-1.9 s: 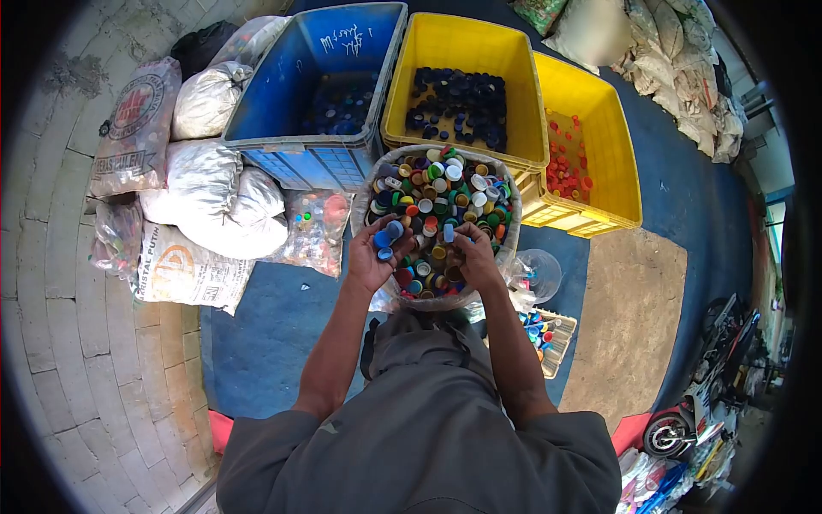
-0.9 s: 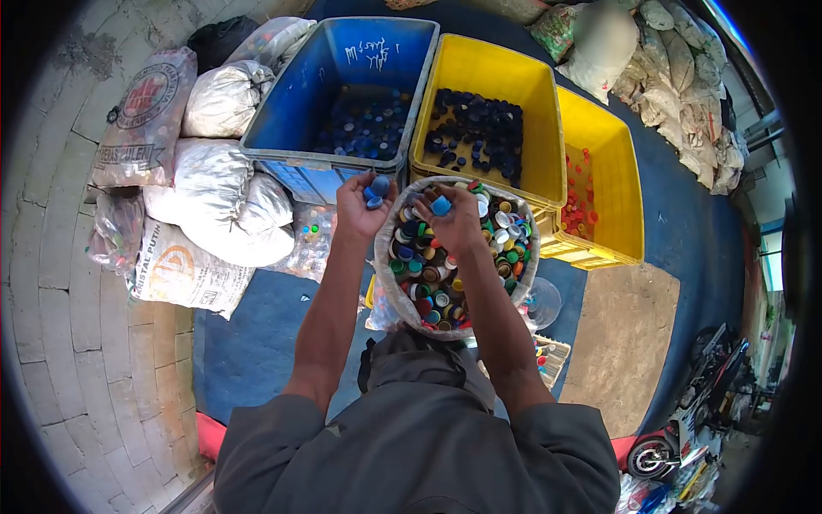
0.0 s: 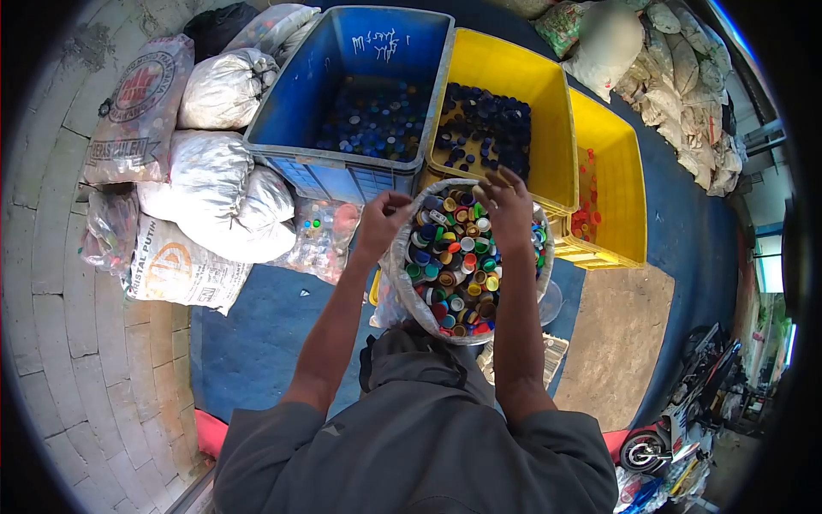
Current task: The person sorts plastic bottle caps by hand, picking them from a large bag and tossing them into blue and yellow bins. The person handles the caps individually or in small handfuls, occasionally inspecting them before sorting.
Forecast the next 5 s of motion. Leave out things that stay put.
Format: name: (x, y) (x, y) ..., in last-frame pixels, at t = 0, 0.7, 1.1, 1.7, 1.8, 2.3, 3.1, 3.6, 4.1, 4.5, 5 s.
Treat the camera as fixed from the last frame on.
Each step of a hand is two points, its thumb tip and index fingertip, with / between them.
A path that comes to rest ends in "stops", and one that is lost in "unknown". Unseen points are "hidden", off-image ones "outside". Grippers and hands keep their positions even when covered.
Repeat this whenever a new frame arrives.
handful of dark blue bottle caps: hidden (423, 257) (399, 267) (400, 255) (411, 247) (425, 231) (421, 284) (416, 296) (456, 281) (488, 268) (470, 302)
left hand: (413, 207)/(406, 202) (434, 258)/(415, 247) (394, 254)/(401, 253) (419, 250)/(412, 251) (428, 246)/(416, 236) (431, 234)/(421, 227) (425, 253)/(423, 265) (421, 268)/(424, 272) (493, 267)/(495, 270) (492, 269)/(488, 250) (480, 272)/(487, 273)
right hand: (492, 187)/(496, 169) (495, 290)/(494, 279) (457, 279)/(459, 268) (453, 275)/(455, 264) (466, 277)/(467, 268) (504, 303)/(501, 289) (505, 214)/(509, 207) (497, 212)/(495, 203) (498, 279)/(498, 269) (502, 282)/(505, 264) (488, 292)/(503, 273)

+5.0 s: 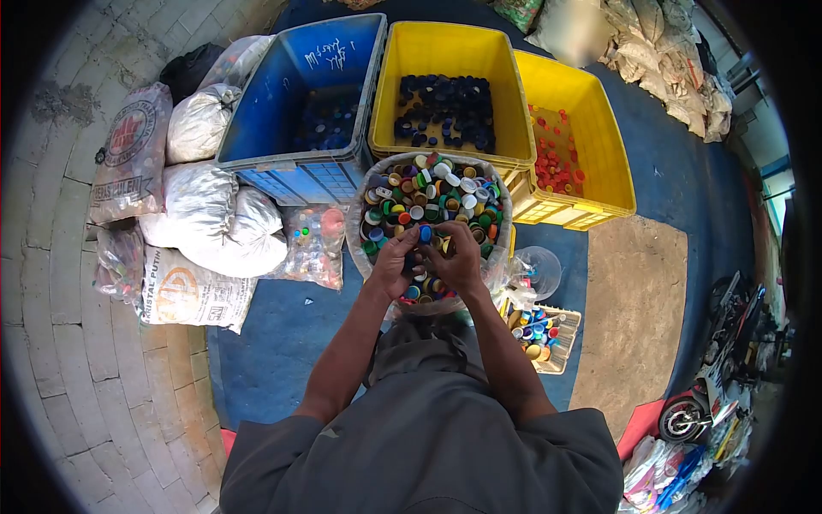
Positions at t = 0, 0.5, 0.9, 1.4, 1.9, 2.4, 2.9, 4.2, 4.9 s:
handful of dark blue bottle caps: (411, 261) (409, 262) (411, 259) (394, 246) (398, 252) (414, 251) (421, 255) (416, 243) (402, 239)
left hand: (414, 228)/(424, 230) (412, 225)/(423, 234) (413, 226)/(424, 233) (384, 224)/(400, 219) (388, 227)/(403, 224) (408, 218)/(429, 224) (429, 227)/(435, 229) (420, 216)/(423, 226) (395, 221)/(414, 214)
right hand: (427, 248)/(435, 224) (422, 250)/(430, 229) (423, 250)/(436, 234) (466, 225)/(469, 214) (455, 219)/(457, 206) (438, 242)/(449, 233) (439, 241)/(452, 231) (434, 237)/(449, 218) (462, 241)/(466, 223)

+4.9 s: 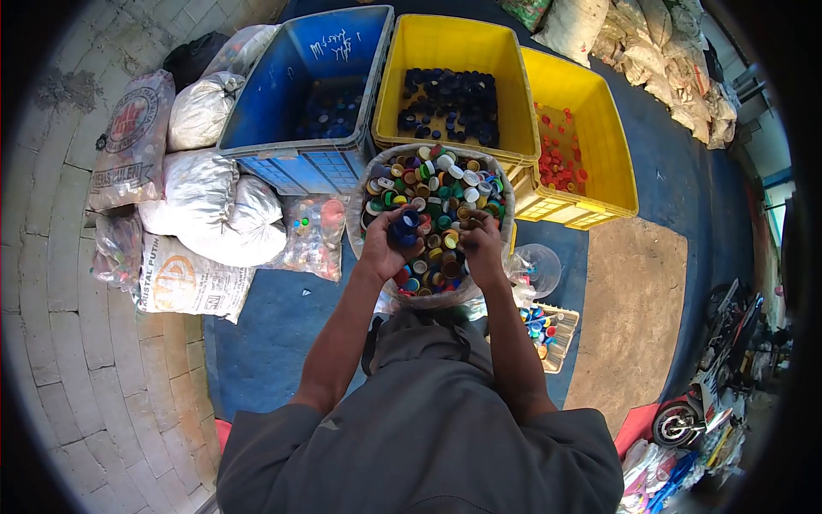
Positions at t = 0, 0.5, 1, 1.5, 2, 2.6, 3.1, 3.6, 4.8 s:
handful of dark blue bottle caps: (403, 230) (421, 224) (416, 217) (422, 204) (441, 147) hidden hidden hidden hidden
few dark blue bottle caps: hidden (454, 228) (448, 232) (463, 218) (470, 157) hidden hidden hidden hidden
left hand: (397, 211)/(416, 205) (410, 216)/(421, 199) (407, 208)/(418, 197) (411, 199)/(426, 185) (433, 138)/(439, 134) (406, 143)/(413, 143) (393, 233)/(395, 232) (396, 238)/(391, 231) (380, 233)/(382, 226)
right hand: (464, 234)/(468, 216) (456, 242)/(459, 217) (429, 234)/(442, 217) (471, 226)/(464, 197) (471, 168)/(471, 144) (499, 170)/(502, 162) (461, 223)/(460, 211) (459, 243)/(457, 228) (431, 231)/(426, 226)

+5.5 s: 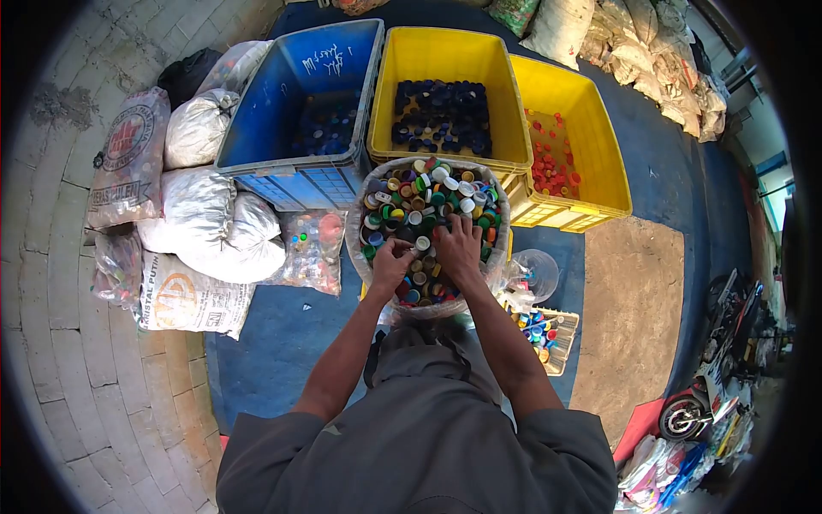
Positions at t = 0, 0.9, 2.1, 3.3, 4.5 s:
orange bottle cap: hidden (478, 230) (444, 247) hidden hidden
left hand: (416, 251)/(410, 249) (433, 253)/(434, 244) (418, 248)/(423, 250) (383, 232)/(395, 235) (450, 255)/(446, 248)
right hand: (439, 239)/(442, 233) (488, 229)/(481, 227) (445, 255)/(442, 241) (406, 283)/(410, 272) (513, 267)/(510, 242)

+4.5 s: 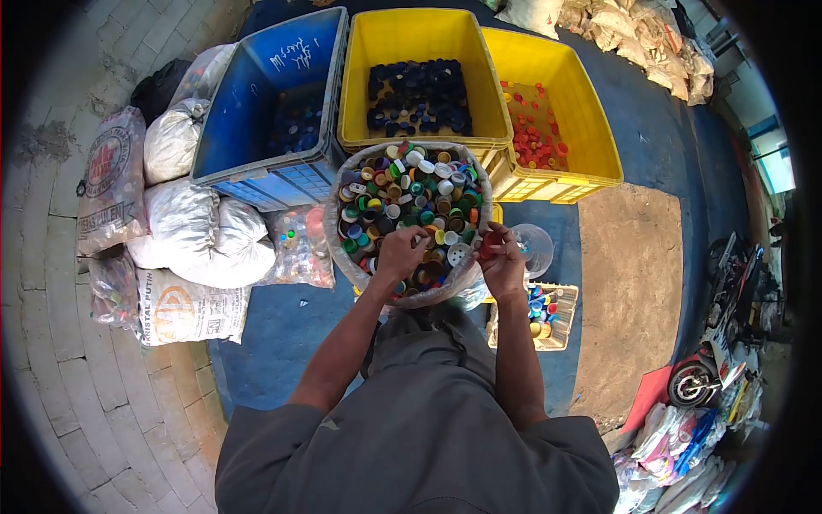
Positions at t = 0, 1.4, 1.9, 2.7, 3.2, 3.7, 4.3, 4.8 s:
handful of red-orange bottle caps: hidden (489, 197) (544, 156) hidden hidden hidden hidden hidden
dark red bottle caps: (491, 244) (523, 221) (559, 166) hidden hidden hidden hidden hidden
left hand: (430, 241)/(426, 234) (483, 197)/(491, 177) (546, 149)/(543, 142) (378, 185)/(381, 181) (358, 191)/(351, 180) (365, 217)/(356, 209) (409, 231)/(404, 209) (393, 218)/(390, 210)
right hand: (497, 249)/(492, 222) (524, 234)/(524, 208) (559, 173)/(559, 160) (521, 205)/(520, 196) (437, 172)/(433, 155) (452, 223)/(452, 209) (427, 226)/(426, 209) (444, 220)/(444, 212)

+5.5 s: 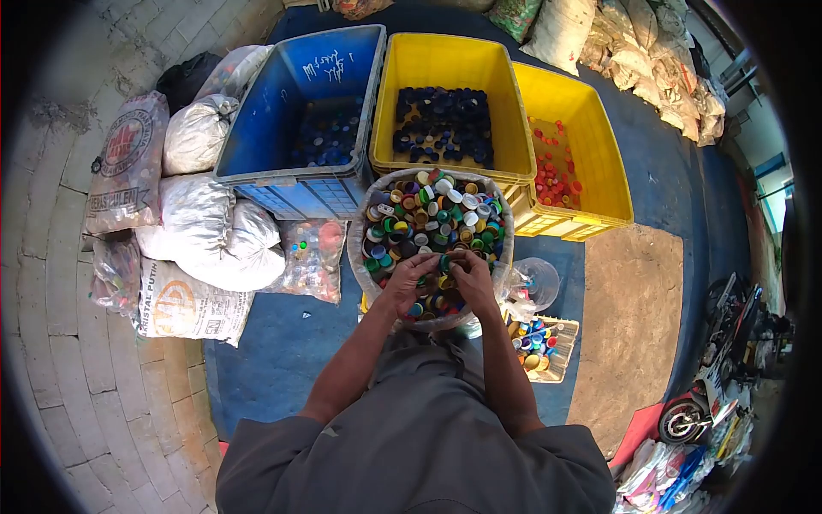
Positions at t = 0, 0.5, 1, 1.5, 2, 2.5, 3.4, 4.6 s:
handful of green bottle caps: (446, 262) (438, 262) (450, 259) (460, 261) (465, 262) (471, 274) hidden (452, 244)
left hand: (435, 259)/(439, 257) (423, 258)/(431, 257) (430, 264)/(438, 264) (438, 260)/(437, 259) (382, 250)/(387, 253) (379, 238)/(372, 221) (380, 233)/(372, 219) (381, 275)/(366, 267)
right hand: (451, 263)/(448, 256) (436, 275)/(440, 245) (442, 275)/(452, 248) (463, 260)/(467, 243) (473, 260)/(466, 244) (489, 254)/(469, 252) (428, 252)/(431, 247) (465, 241)/(453, 222)

